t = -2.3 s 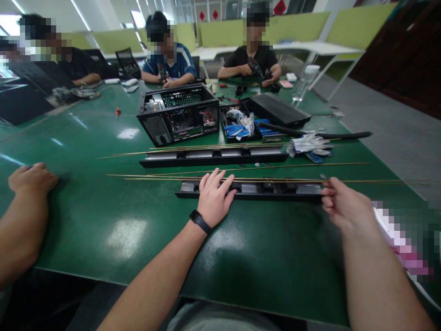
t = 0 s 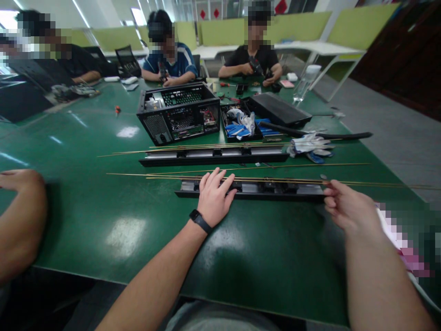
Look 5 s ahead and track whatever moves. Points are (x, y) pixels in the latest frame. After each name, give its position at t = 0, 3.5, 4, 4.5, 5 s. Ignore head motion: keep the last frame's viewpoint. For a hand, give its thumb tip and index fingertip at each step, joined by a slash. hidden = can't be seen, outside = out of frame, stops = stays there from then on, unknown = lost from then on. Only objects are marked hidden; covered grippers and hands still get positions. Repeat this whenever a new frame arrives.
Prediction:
long thin brass rod: (284, 182) hidden hidden hidden (293, 181)

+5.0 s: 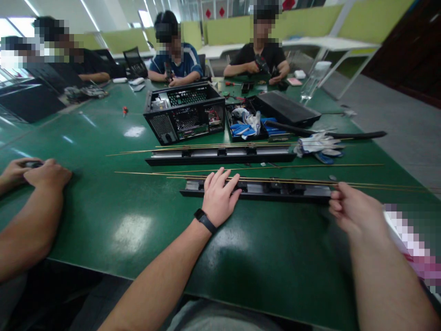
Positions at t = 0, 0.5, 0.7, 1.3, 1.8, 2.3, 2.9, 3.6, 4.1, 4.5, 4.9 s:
long thin brass rod: (300, 182) (287, 181) (279, 180) (272, 181) (267, 180) (260, 180) (254, 180) (241, 180) (235, 180) (230, 180) (226, 180)
right hand: (332, 185)/(339, 187) (320, 181)/(328, 186) (318, 182)/(321, 186) (316, 182)/(323, 187) (319, 179)/(327, 185) (317, 179)/(324, 185) (317, 177)/(324, 186) (308, 176)/(314, 185) unknown

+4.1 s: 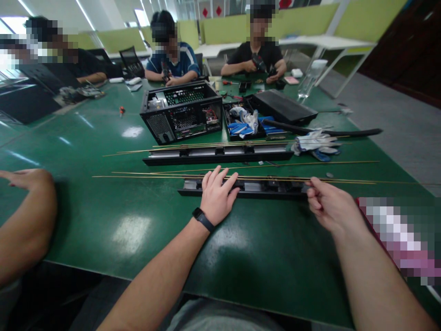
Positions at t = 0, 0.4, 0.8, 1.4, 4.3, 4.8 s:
long thin brass rod: (233, 179) (228, 179) (224, 179) (218, 179) hidden hidden

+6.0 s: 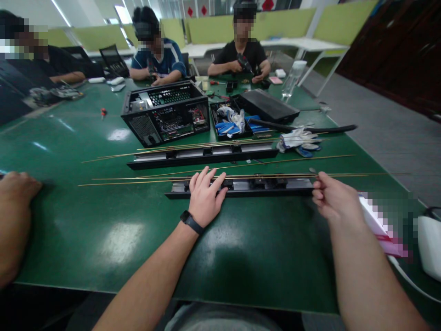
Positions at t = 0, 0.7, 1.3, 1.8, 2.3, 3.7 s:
long thin brass rod: (216, 180) (229, 179) (238, 179) (249, 178) (256, 178) hidden

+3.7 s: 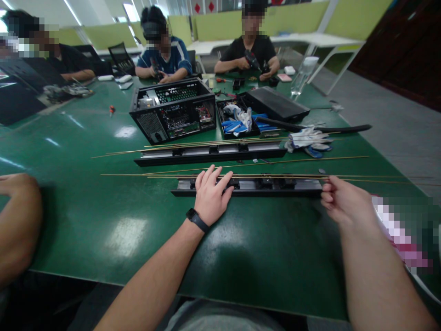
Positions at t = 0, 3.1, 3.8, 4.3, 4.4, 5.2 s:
long thin brass rod: hidden hidden (325, 178) (327, 178) (327, 178) (311, 178)

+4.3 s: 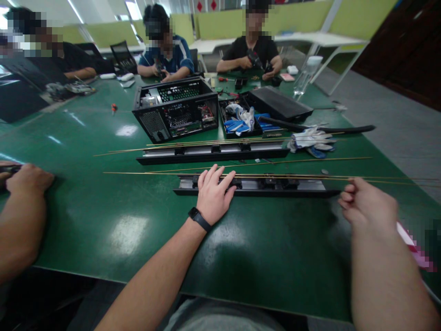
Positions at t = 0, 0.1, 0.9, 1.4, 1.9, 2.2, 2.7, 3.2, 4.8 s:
long thin brass rod: (331, 178) (331, 178) (314, 178) (303, 178) (289, 178) (281, 178) (273, 178) (265, 178) (244, 178)
right hand: (343, 181)/(352, 180) (343, 181)/(352, 180) (330, 179)/(338, 181) (320, 173)/(330, 180) unknown

